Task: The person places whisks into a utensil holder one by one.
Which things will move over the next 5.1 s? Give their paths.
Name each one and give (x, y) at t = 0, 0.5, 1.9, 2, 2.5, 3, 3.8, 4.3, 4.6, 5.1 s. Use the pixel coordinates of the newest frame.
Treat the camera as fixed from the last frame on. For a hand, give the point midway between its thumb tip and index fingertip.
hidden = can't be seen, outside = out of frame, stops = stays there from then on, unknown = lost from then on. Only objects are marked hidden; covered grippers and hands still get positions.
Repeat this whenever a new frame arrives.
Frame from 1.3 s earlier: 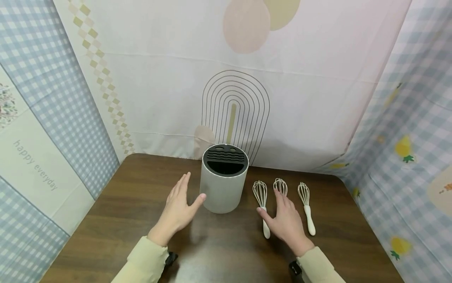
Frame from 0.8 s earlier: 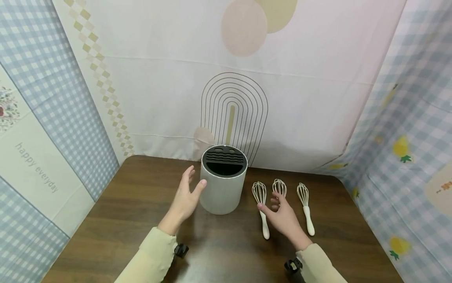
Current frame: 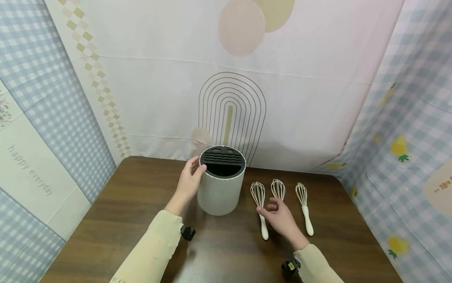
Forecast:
white whisk: (261, 206) (261, 207) (262, 203) (264, 199) (271, 167) (268, 153) (244, 148) (232, 153) (227, 156) (217, 164)
right hand: (266, 202) (264, 205) (264, 204) (265, 199) (273, 169) (266, 156) (247, 150) (237, 154) (233, 154) (226, 159)

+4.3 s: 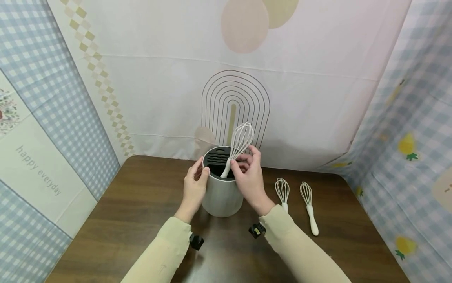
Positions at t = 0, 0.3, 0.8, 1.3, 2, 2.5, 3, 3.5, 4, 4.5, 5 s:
white whisk: (235, 153) (230, 155) (220, 164) (216, 166) stops
white whisk: (285, 204) (285, 204) (285, 204) (285, 204) (285, 204) (285, 204) (285, 204) (285, 204) (277, 200) (279, 200) (278, 195)
right hand: (241, 153) (237, 154) (229, 158) (233, 161) (264, 165) (284, 178) (289, 193) (286, 200) (286, 203) (286, 206) (283, 199)

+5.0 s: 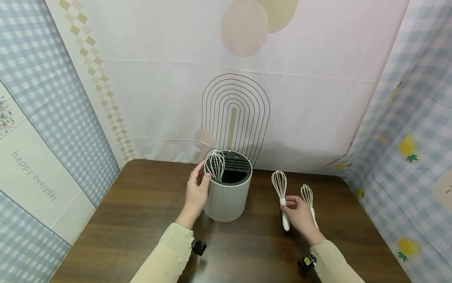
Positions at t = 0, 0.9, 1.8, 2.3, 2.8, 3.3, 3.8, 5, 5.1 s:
white whisk: (282, 200) (280, 171) (268, 152) (257, 151) (240, 157) (236, 158) (232, 167) stops
right hand: (285, 201) (278, 174) (264, 157) (254, 157) (241, 162) (239, 159) (235, 162) (271, 177) (276, 180)

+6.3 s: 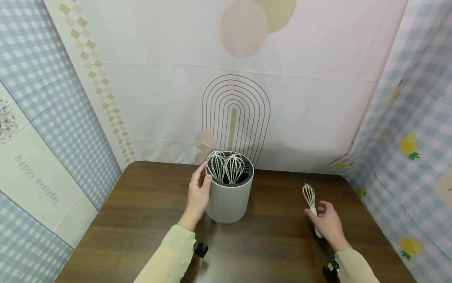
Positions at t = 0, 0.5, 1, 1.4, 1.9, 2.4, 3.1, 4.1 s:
white whisk: (313, 209) (312, 209) (311, 211) (309, 206) (305, 190) (296, 174) (281, 158) (262, 152)
right hand: (315, 205) (315, 211) (314, 216) (311, 213) (304, 198) (292, 183) (276, 166) (259, 158)

